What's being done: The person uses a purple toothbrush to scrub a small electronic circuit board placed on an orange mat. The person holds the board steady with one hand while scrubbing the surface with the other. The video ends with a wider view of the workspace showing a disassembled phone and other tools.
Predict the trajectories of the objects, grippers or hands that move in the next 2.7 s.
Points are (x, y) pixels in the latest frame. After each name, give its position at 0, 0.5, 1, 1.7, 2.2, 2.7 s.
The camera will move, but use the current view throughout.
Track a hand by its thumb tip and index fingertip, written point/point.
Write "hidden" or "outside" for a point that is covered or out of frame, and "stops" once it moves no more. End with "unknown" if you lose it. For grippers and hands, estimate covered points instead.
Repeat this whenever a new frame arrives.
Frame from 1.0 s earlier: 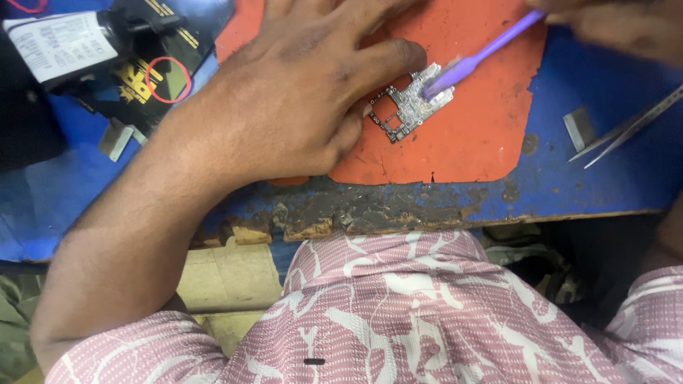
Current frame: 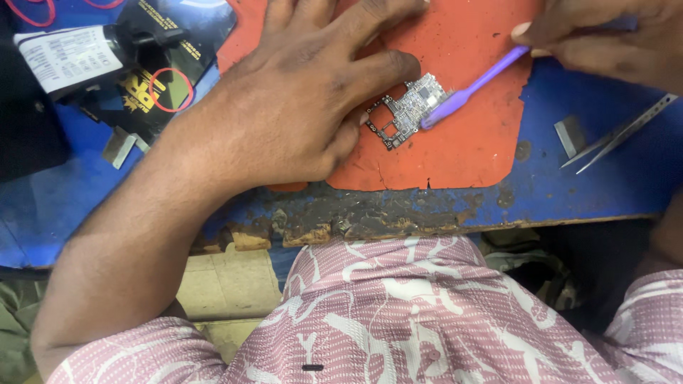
purple toothbrush: (478, 84) (436, 115) (461, 70) (461, 68) (421, 95) (458, 69)
left hand: (340, 126)/(406, 75) (354, 121)/(408, 81) (345, 127)/(404, 77) (348, 126)/(407, 80) (354, 124)/(409, 81) (347, 125)/(405, 79)
right hand: (525, 57)/(503, 44) (511, 84)/(495, 69) (509, 45)/(491, 37) (510, 40)/(498, 32) (501, 70)/(494, 57) (502, 39)/(492, 34)

